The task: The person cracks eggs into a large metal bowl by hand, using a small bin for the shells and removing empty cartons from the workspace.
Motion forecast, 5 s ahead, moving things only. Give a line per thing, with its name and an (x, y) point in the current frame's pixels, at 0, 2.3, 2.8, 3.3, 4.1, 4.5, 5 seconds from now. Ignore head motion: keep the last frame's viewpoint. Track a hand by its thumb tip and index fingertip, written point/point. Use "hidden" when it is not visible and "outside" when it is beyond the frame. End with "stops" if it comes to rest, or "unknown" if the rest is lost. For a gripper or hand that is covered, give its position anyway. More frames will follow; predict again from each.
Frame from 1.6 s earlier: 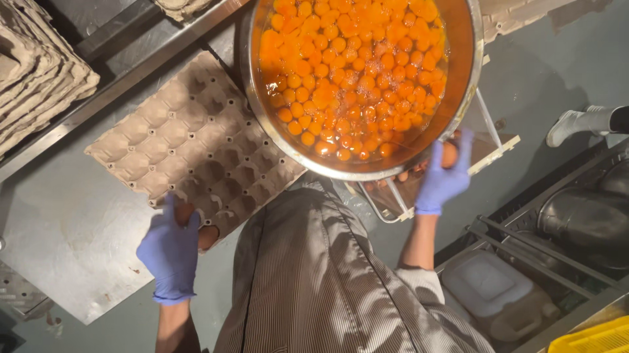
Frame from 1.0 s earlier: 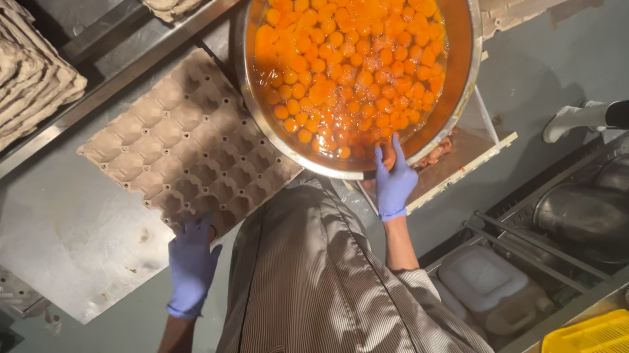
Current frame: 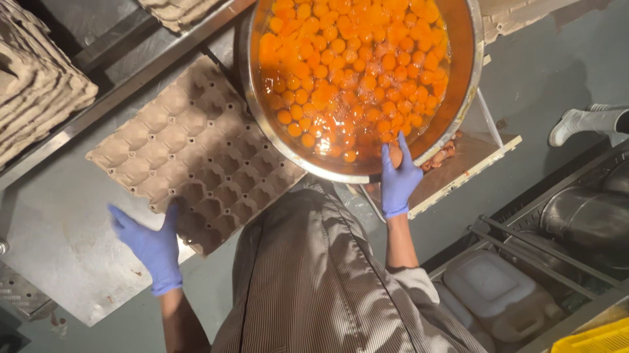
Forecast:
empty cardboard egg tray: (197, 155) outside hidden hidden hidden hidden hidden
brown egg: hidden (269, 159) (269, 159) (269, 159) (379, 152) (420, 149) (413, 108)
brown egg: hidden (246, 175) (246, 175) (246, 175) (273, 158) (280, 153) (297, 148)
right hand: (385, 149)/(398, 138) outside outside unknown

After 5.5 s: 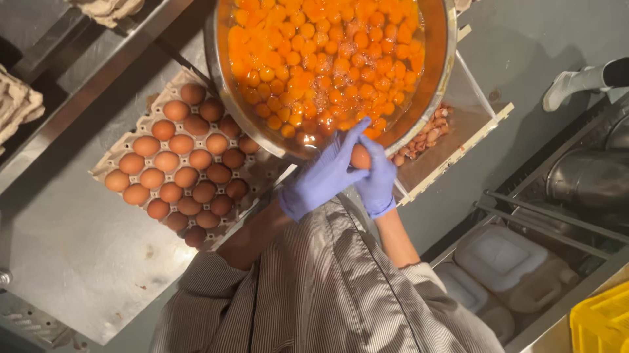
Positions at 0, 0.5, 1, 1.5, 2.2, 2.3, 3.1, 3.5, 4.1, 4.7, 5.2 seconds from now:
brown egg: (361, 157) (376, 126) hidden hidden hidden hidden hidden hidden hidden hidden hidden
brown egg: (249, 143) (280, 148) (318, 153) (366, 128) hidden hidden hidden hidden hidden hidden hidden
brown egg: (230, 126) (230, 126) (230, 126) (231, 132) (349, 161) (376, 163) hidden hidden hidden hidden hidden
brown egg: (234, 158) (234, 158) (234, 158) (234, 158) (234, 158) (234, 158) (347, 164) (369, 139) hidden hidden hidden
brown egg: (217, 143) (217, 143) (217, 143) (217, 143) (217, 143) (217, 143) (217, 143) (216, 150) (362, 163) (441, 136) hidden
brown egg: (197, 126) (197, 126) (197, 126) (197, 126) (197, 126) (197, 126) (197, 126) (197, 126) (197, 126) (198, 133) (367, 149)
left hand: (358, 170)/(354, 122) (259, 156)/(246, 138) (314, 167)/(301, 142) (237, 138)/(221, 123) (335, 170)/(324, 141) (309, 169)/(294, 138) (341, 174)/(333, 136) (222, 155)/(212, 141) (319, 174)/(306, 129) (214, 142)/(199, 127) (233, 129)/(215, 106)
right hand: (350, 162)/(371, 136) (367, 120)/(372, 108) (349, 169)/(389, 138) (352, 125)/(376, 105) (337, 167)/(357, 139) (352, 157)/(366, 144) (343, 169)/(363, 144) (359, 133)/(379, 114) (344, 162)/(361, 142) (418, 126)/(454, 113) (357, 143)/(374, 131)

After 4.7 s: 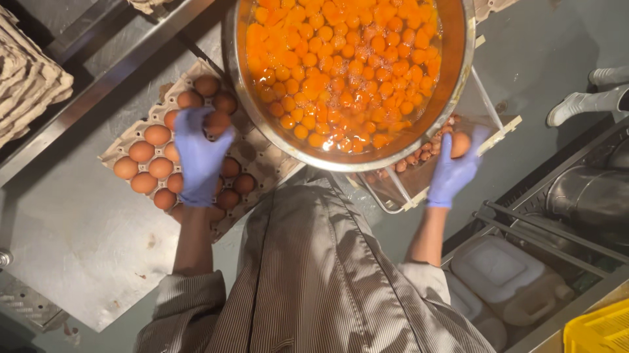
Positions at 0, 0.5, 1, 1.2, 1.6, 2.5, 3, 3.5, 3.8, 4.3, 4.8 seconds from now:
brown egg: (217, 122) (383, 151) (464, 143) hidden hidden hidden hidden hidden hidden hidden hidden
brown egg: (225, 102) (225, 102) (225, 105) (352, 153) (389, 143) hidden hidden hidden hidden hidden hidden
brown egg: (190, 100) (190, 100) (190, 100) (190, 100) (200, 103) (384, 140) hidden hidden hidden hidden hidden
brown egg: (206, 85) (206, 85) (206, 85) (206, 85) (206, 85) (220, 88) (338, 151) (387, 131) (467, 146) hidden hidden
brown egg: (244, 183) (244, 183) (244, 183) (244, 183) (244, 183) (244, 183) (244, 183) (251, 187) (247, 182) (389, 153) (459, 148)
left hand: (232, 131)/(219, 115) (251, 120)/(236, 95) (242, 119)/(221, 94) (345, 163)/(342, 122) (200, 115)/(189, 92) (225, 99)/(209, 67) (336, 160)/(331, 132) (256, 194)/(246, 175) (264, 185)/(249, 166) (261, 168)/(250, 143) (255, 173)/(243, 151)
right hand: (436, 132)/(474, 122) (373, 144)/(391, 133) (439, 132)/(471, 118) (349, 164)/(376, 134) (378, 138)/(396, 125) (377, 139)/(397, 122) (383, 168)/(437, 146) (377, 125)/(398, 108) (444, 135)/(482, 121) (383, 145)/(398, 134) (436, 139)/(473, 123)

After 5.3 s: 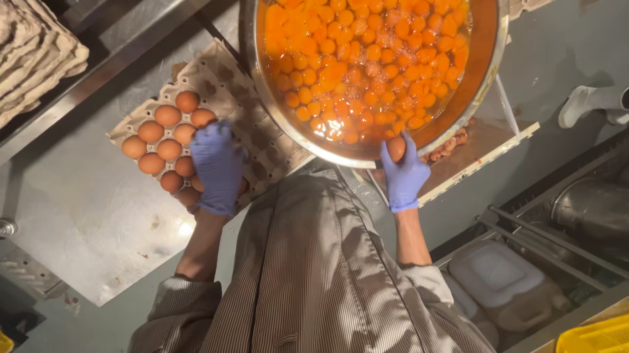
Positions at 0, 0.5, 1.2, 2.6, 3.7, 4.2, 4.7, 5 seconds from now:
brown egg: (396, 148) (475, 147) hidden hidden hidden hidden hidden hidden
brown egg: (236, 136) (251, 134) (411, 125) hidden hidden hidden hidden hidden
brown egg: (187, 101) (187, 101) (187, 101) (370, 151) hidden hidden hidden hidden
brown egg: (235, 186) (235, 186) (235, 186) (235, 186) (398, 161) (431, 122) hidden hidden
brown egg: (219, 171) (219, 171) (219, 171) (219, 171) (219, 171) (219, 167) (375, 156) (405, 157)
left hand: (248, 145)/(233, 124) (263, 144)/(247, 123) (208, 128)/(196, 116) (367, 160)/(361, 116) (309, 170)/(294, 141) (230, 175)/(209, 158) (374, 163)/(369, 134) (272, 152)/(249, 126)
right hand: (383, 141)/(402, 129) (449, 137)/(484, 126) (398, 123)/(426, 105) (362, 164)/(393, 134) (379, 152)/(398, 140) (419, 118)/(450, 95) (373, 167)/(415, 143) (395, 151)/(414, 139)

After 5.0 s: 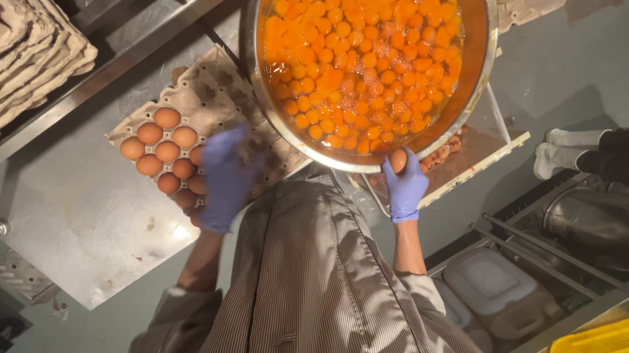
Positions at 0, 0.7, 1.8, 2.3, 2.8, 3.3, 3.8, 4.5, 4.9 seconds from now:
brown egg: (397, 160) (440, 130) hidden hidden hidden hidden hidden hidden hidden
brown egg: (199, 155) (249, 135) (403, 136) (462, 153) hidden hidden hidden hidden hidden
brown egg: (185, 137) (185, 137) hidden (247, 132) (395, 148) (402, 120) (408, 118) hidden hidden
brown egg: (167, 119) (167, 119) (167, 119) (167, 119) (164, 120) (163, 121) (163, 117) (400, 169) (409, 142)
left hand: (267, 156)/(244, 132) (254, 144)/(236, 125) (199, 146)/(184, 125) (259, 151)/(246, 128) (196, 123)/(172, 93) (167, 131)/(155, 107) (168, 128)/(154, 104) (305, 157)/(298, 119) (146, 152)/(137, 132)
right hand: (387, 155)/(405, 143) (431, 126)/(450, 112) (393, 132)/(415, 118) (430, 149)/(499, 140) (384, 144)/(402, 135) (392, 113)/(404, 99) (398, 117)/(418, 90) (376, 159)/(393, 150) (394, 138)/(417, 126)

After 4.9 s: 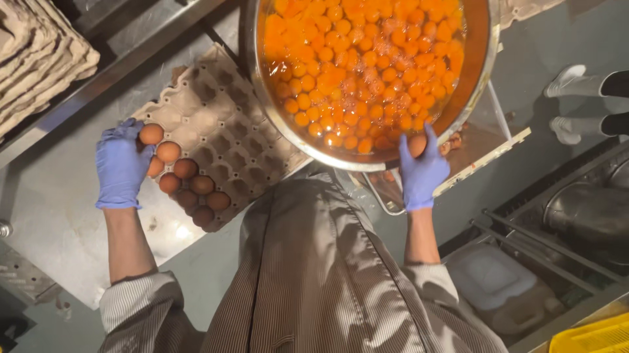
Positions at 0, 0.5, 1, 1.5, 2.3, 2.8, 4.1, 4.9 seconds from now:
brown egg: (417, 144) (444, 139) hidden hidden hidden hidden hidden hidden
brown egg: (150, 134) (149, 135) (411, 170) (405, 162) hidden hidden hidden hidden
brown egg: (168, 152) (168, 152) (168, 152) (170, 157) (289, 140) (407, 148) hidden hidden
brown egg: (185, 169) (185, 169) (185, 169) (185, 169) (185, 169) (191, 170) (414, 133) hidden
brown egg: (201, 184) (201, 184) (201, 184) (201, 184) (201, 184) (201, 184) (206, 183) (405, 170)
left hand: (153, 150)/(144, 129) (157, 143)/(147, 126) (322, 161)/(312, 136) (176, 164)/(163, 141) (287, 154)/(277, 132) (198, 175)/(189, 149) (209, 192)/(199, 165) (355, 179)/(355, 130)
right hand: (401, 139)/(424, 127) (431, 129)/(460, 116) (385, 165)/(406, 149) (399, 156)/(421, 141) (393, 165)/(460, 143) (392, 146)/(414, 132) (399, 131)/(412, 124) (378, 164)/(398, 149)

